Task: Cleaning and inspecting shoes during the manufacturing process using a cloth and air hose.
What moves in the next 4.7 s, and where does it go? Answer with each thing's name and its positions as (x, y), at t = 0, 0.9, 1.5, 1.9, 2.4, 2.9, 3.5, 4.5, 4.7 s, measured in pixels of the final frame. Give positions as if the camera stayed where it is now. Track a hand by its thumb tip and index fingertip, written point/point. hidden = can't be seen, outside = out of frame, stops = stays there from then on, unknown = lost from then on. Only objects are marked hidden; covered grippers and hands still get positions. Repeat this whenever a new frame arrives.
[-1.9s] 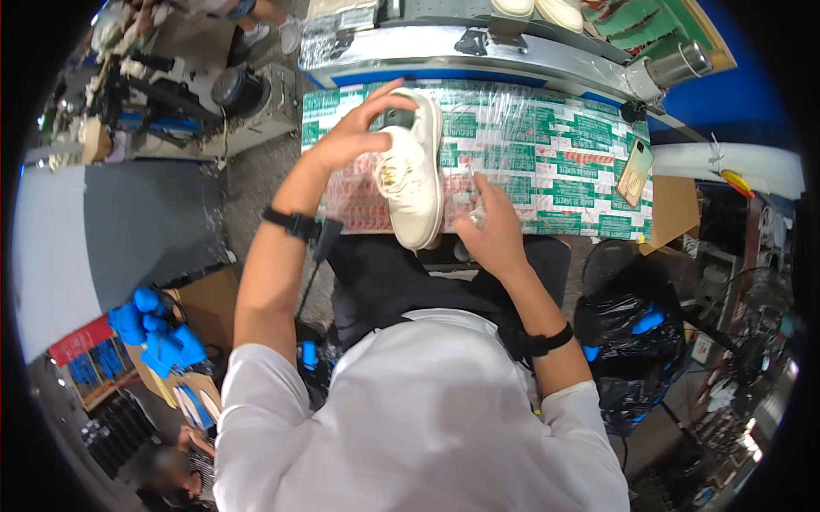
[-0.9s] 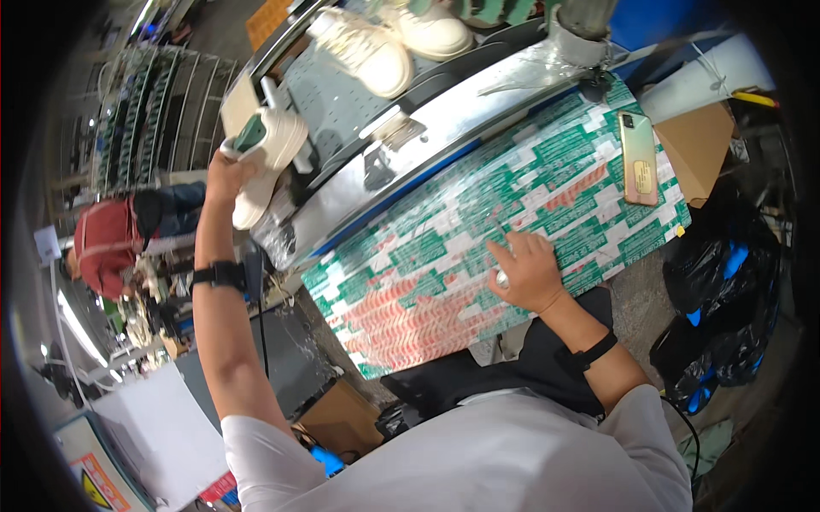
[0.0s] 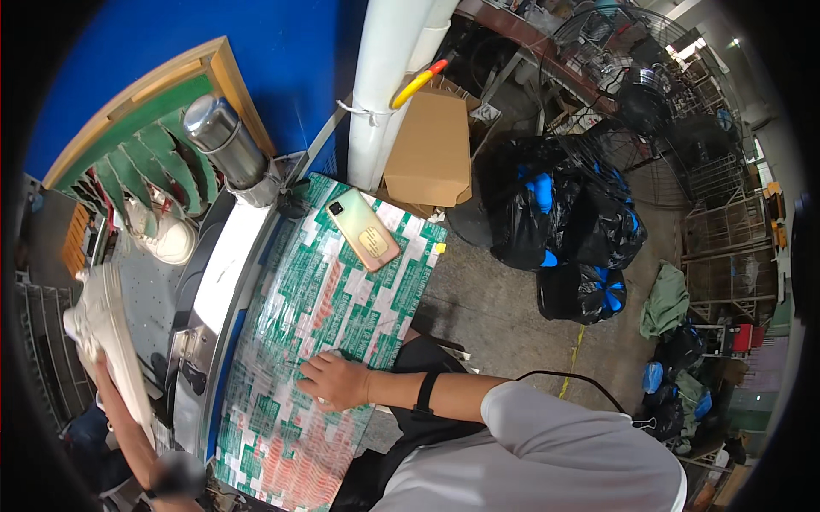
white sneaker: (109, 339) (307, 457) (301, 452) (310, 455) (310, 450) (307, 451) (304, 458) (128, 402) (126, 422)
small white cloth: hidden (356, 447) (350, 478) (355, 461) (375, 458) (364, 481) (365, 465) (343, 379) (345, 384)
left hand: (99, 352)/(113, 343) (255, 490)/(253, 474) (288, 440)/(258, 422) (292, 438)/(258, 423) (284, 432)/(262, 432) (288, 436)/(275, 444) (277, 460)/(272, 464) (128, 407)/(101, 397) (129, 327)/(106, 323)
right hand: (320, 404)/(304, 384) (355, 454)/(314, 433) (353, 490)/(313, 477) (349, 465)/(308, 448) (372, 460)/(330, 445) (358, 478)/(314, 468) (362, 474)/(318, 455) (336, 373)/(315, 360) (338, 379)/(318, 367)

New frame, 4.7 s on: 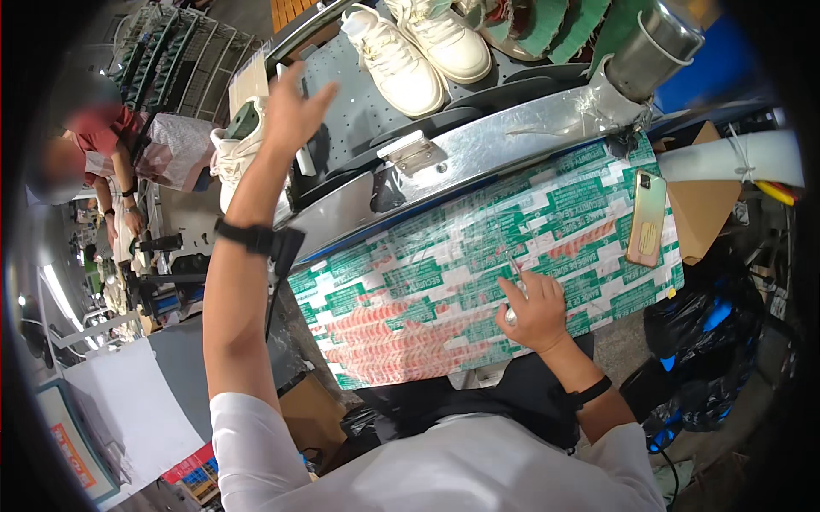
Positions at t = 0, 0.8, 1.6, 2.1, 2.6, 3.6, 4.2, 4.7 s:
white sneaker: (393, 63) (286, 194) (409, 337) (404, 327) (393, 335) (400, 340) (401, 338) (369, 338)
small white cloth: (510, 315) (508, 311) (470, 368) (419, 388) (421, 396) (451, 403) (444, 416) (423, 394)
left hand: (337, 88)/(304, 68) (266, 210)/(294, 194) (329, 336)/(323, 337) (406, 316)/(394, 305) (378, 326)/(369, 319) (380, 319)/(373, 316) (384, 319)/(374, 315) (349, 346)/(347, 324)
right hand: (507, 305)/(504, 280) (506, 301)/(505, 281) (453, 373)/(451, 342) (410, 389)/(395, 352) (413, 395)/(394, 361) (444, 400)/(426, 365) (434, 416)/(418, 378) (413, 396)/(402, 358)

